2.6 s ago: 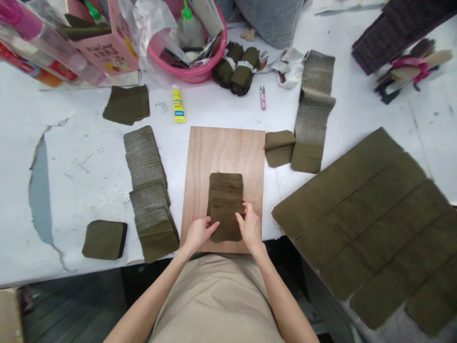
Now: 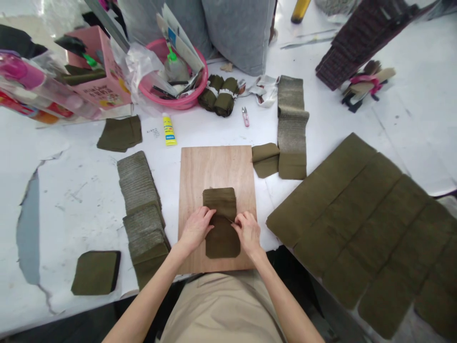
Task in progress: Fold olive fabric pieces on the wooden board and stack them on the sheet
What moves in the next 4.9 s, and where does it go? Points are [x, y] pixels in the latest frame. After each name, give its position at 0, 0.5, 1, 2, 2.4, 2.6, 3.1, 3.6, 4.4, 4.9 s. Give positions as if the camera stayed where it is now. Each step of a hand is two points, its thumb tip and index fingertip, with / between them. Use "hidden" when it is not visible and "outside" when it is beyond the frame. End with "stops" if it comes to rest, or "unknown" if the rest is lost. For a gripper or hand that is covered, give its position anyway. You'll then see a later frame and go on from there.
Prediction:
left hand: [210, 224]/[216, 213] [212, 225]/[210, 226] [209, 216]/[205, 214] [208, 215]/[204, 212] [208, 215]/[203, 212] [208, 215]/[203, 212] [208, 215]/[204, 212] [208, 214]/[213, 204] [210, 217]/[211, 216] [210, 216]/[207, 219]
right hand: [236, 223]/[237, 225] [234, 223]/[236, 222] [233, 218]/[234, 212] [233, 215]/[236, 210] [233, 215]/[236, 210] [233, 215]/[236, 210] [233, 214]/[234, 208] [234, 217]/[230, 217] [232, 218]/[236, 205] [231, 218]/[236, 203]

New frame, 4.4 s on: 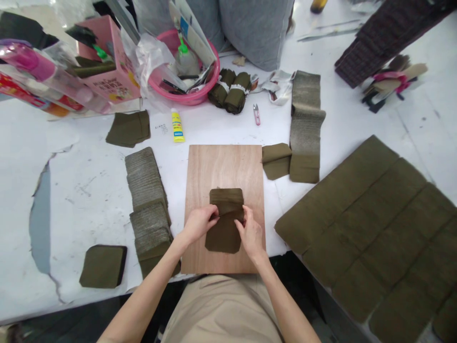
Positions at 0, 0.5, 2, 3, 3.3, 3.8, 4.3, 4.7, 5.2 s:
left hand: [216, 218]/[217, 217] [217, 217]/[214, 220] [216, 216]/[208, 222] [216, 216]/[211, 210] [216, 216]/[219, 204] [218, 218]/[217, 217] [217, 218]/[215, 221] [217, 218]/[214, 223] [216, 218]/[211, 224]
right hand: [239, 221]/[243, 207] [238, 220]/[243, 205] [241, 220]/[244, 206] [240, 215]/[241, 211] [239, 220]/[239, 220] [237, 222]/[240, 221] stops

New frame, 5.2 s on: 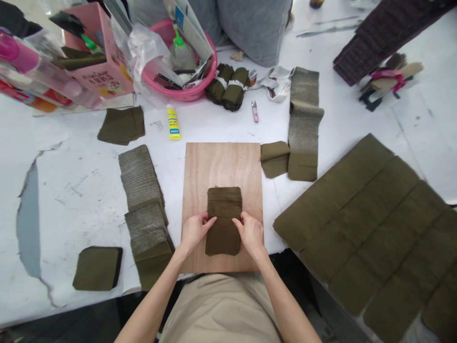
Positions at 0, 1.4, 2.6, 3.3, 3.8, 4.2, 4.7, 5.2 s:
left hand: [214, 217]/[209, 224] [213, 213]/[212, 205] [214, 213]/[212, 210] [213, 209]/[207, 215] [212, 208]/[207, 214] stops
right hand: [235, 220]/[240, 223] [238, 211]/[241, 211] [238, 220]/[243, 204] [237, 220]/[245, 201] [238, 220]/[247, 201] [240, 210]/[239, 203] [240, 208]/[238, 204] [238, 206]/[239, 206]

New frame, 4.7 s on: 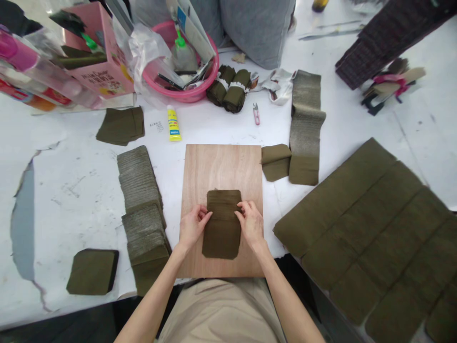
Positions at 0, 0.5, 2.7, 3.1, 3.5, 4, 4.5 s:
long layered stack of olive fabric pieces: [222, 229] [222, 229] [271, 239] [327, 313] outside outside outside
right hand: [239, 211]/[238, 207] [238, 209]/[239, 209] [274, 255]/[276, 255] [353, 324]/[345, 314] outside outside outside

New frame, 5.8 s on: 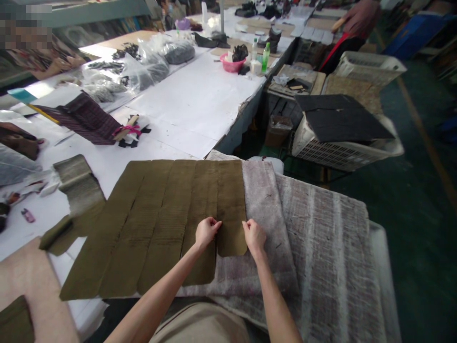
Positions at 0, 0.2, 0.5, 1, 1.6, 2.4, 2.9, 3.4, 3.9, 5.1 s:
small square stack of olive fabric pieces: [14, 322] [14, 322] [14, 322] [14, 322] [14, 322] [14, 322] [14, 322] [13, 330] [19, 329] [16, 334]
left hand: [220, 221]/[217, 228] [220, 222]/[216, 228] [220, 222]/[217, 228] [220, 222]/[217, 228] [220, 221]/[219, 219] [223, 232]/[222, 215] [52, 332]/[63, 318] outside outside outside
right hand: [245, 222]/[246, 228] [244, 222]/[245, 228] [244, 222]/[246, 228] [245, 223]/[246, 228] [243, 220]/[244, 213] unknown

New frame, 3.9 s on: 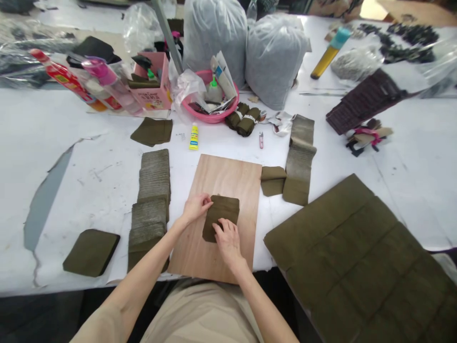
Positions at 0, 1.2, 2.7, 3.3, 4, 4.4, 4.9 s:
left hand: [211, 203]/[209, 204] [213, 212]/[212, 211] [214, 208]/[213, 206] [216, 209]/[223, 205] [214, 212]/[212, 212] [214, 214]/[211, 217] [213, 216]/[206, 224]
right hand: [220, 229]/[213, 223] [237, 215]/[237, 219] [237, 214]/[239, 212] [238, 217]/[236, 218] stops

